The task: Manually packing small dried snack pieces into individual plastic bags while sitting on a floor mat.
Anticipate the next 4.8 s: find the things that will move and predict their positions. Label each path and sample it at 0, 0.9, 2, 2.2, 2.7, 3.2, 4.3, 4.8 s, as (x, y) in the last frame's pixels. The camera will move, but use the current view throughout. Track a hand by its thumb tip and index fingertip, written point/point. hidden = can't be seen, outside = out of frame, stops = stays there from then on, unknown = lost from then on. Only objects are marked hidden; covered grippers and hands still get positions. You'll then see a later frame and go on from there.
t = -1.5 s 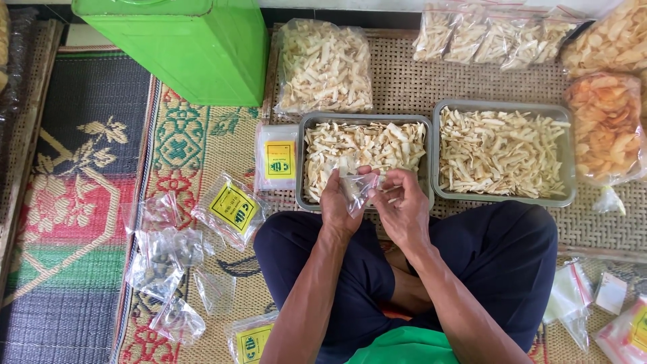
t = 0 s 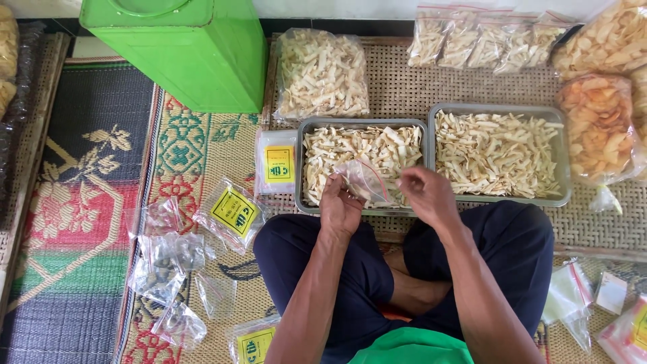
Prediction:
small clear zip bag: (364, 181) (360, 190) (365, 185) (367, 186) (371, 185) (378, 194) (372, 188) (407, 161)
pale dried snack strips: hidden hidden (403, 189) (397, 192) (410, 187) (398, 192) (373, 203) hidden
left hand: (337, 176)/(340, 177) (336, 178)/(338, 180) (334, 176)/(336, 180) (336, 176)/(338, 180) (337, 174)/(340, 177) (344, 176)/(348, 179) (347, 180)/(348, 185) (357, 183)/(369, 187)
right hand: (401, 182)/(401, 175) (370, 199)/(371, 191) (420, 195)/(416, 191) (418, 194)/(411, 192) (433, 192)/(425, 190) (413, 193)/(408, 190) (377, 212)/(388, 200) (405, 177)/(411, 185)

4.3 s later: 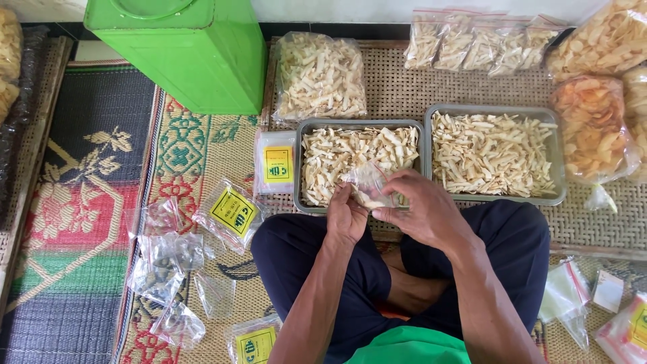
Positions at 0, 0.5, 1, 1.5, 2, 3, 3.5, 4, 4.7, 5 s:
small clear zip bag: (369, 186) (403, 158) (384, 183) (384, 168) (360, 151) (364, 168) stops
pale dried snack strips: hidden hidden hidden hidden hidden (425, 152) (403, 162) (379, 168) (370, 176) hidden
left hand: (345, 179)/(347, 185) (355, 182)/(367, 186) (366, 190)/(359, 188) (351, 178)/(342, 173) (338, 164)/(329, 154) (335, 170)/(332, 161) (340, 168)/(336, 159) stops
right hand: (374, 208)/(384, 197) (401, 174)/(406, 182) (399, 189)/(401, 193) (414, 166)/(414, 158) (396, 192)/(408, 182) (418, 154)/(424, 145) (397, 162)/(401, 154) (396, 165)/(393, 158) (399, 166)/(391, 164) (397, 169)/(393, 167)

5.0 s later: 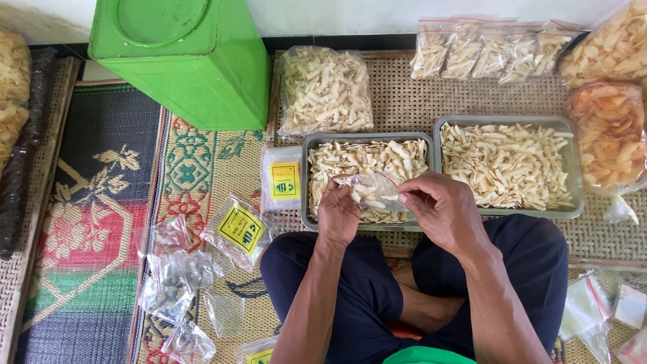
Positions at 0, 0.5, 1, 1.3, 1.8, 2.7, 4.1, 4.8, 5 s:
small clear zip bag: (373, 190) (375, 191) (373, 191) (372, 187) (374, 191) (367, 200) (386, 208) (398, 219) (399, 220)
pale dried snack strips: hidden hidden hidden hidden hidden (415, 205) (418, 200) (426, 225) (428, 226)
left hand: (345, 188)/(345, 177) (344, 189)/(347, 179) (342, 190)/(343, 183) (350, 184)/(351, 178) (341, 183)/(345, 179) (337, 185)/(346, 183) (356, 191)/(355, 195) (363, 204)/(364, 204) (362, 207)/(364, 207)
right hand: (406, 192)/(401, 190) (403, 194)/(400, 193) (395, 191)/(398, 196) (395, 196)/(397, 201) (405, 183)/(407, 179) (404, 203)/(404, 198) (410, 204)/(407, 196) (431, 219)/(422, 214) (438, 220)/(428, 217)

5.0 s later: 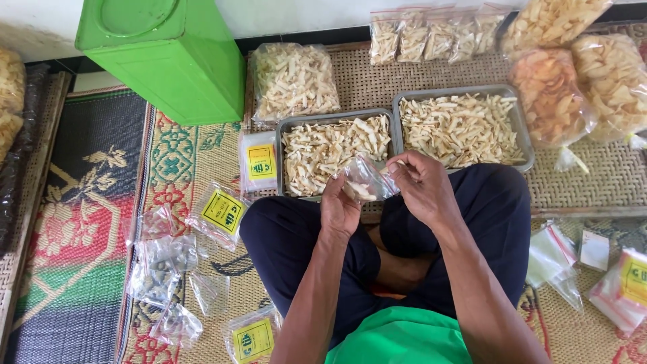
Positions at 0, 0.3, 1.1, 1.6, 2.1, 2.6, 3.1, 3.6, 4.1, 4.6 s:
small clear zip bag: (369, 178) (367, 180) (375, 181) (384, 181) (393, 176) (385, 179) (390, 166) (389, 147) (377, 135) (372, 147)
left hand: (339, 177)/(341, 177) (340, 178)/(341, 178) (352, 176)/(350, 178) (359, 175)/(358, 177) (361, 176)/(363, 179) (355, 174)/(356, 175) (361, 166)/(364, 168) (365, 149)/(364, 150) (357, 156)/(350, 153) (360, 158)/(349, 151)
right hand: (394, 162)/(388, 164) (393, 166)/(387, 166) (397, 179)/(393, 176) (405, 184)/(400, 180) (417, 168)/(413, 165) (411, 180)/(402, 176) (404, 164)/(404, 156) (410, 143)/(404, 134) (408, 112)/(400, 115) (373, 161)/(380, 166)

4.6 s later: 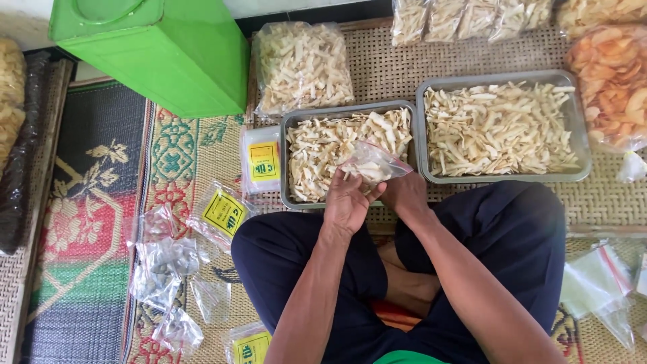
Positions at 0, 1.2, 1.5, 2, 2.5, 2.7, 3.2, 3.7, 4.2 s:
small clear zip bag: (375, 164) (376, 157) (385, 138) (374, 140) (373, 139) (371, 130) (374, 138) (376, 142) (378, 145)
thin dried snack strip: hidden (400, 147) (409, 124) (381, 120) (391, 125) (388, 114) (387, 123) (405, 120) (404, 124)
left hand: (361, 176)/(349, 168) (351, 162)/(344, 164) (355, 142)/(350, 137) (371, 145)/(361, 129) (361, 145)/(351, 135) (340, 136)/(320, 127) (369, 131)/(371, 139) (351, 139)/(352, 143) (357, 146)/(360, 146)
right hand: (379, 175)/(387, 179) (413, 146)/(404, 141) (419, 128)/(414, 129) (389, 126)/(384, 127) (389, 133)/(384, 141) (390, 122)/(389, 132) (388, 132)/(388, 142) (408, 128)/(400, 138) (406, 132)/(396, 135)

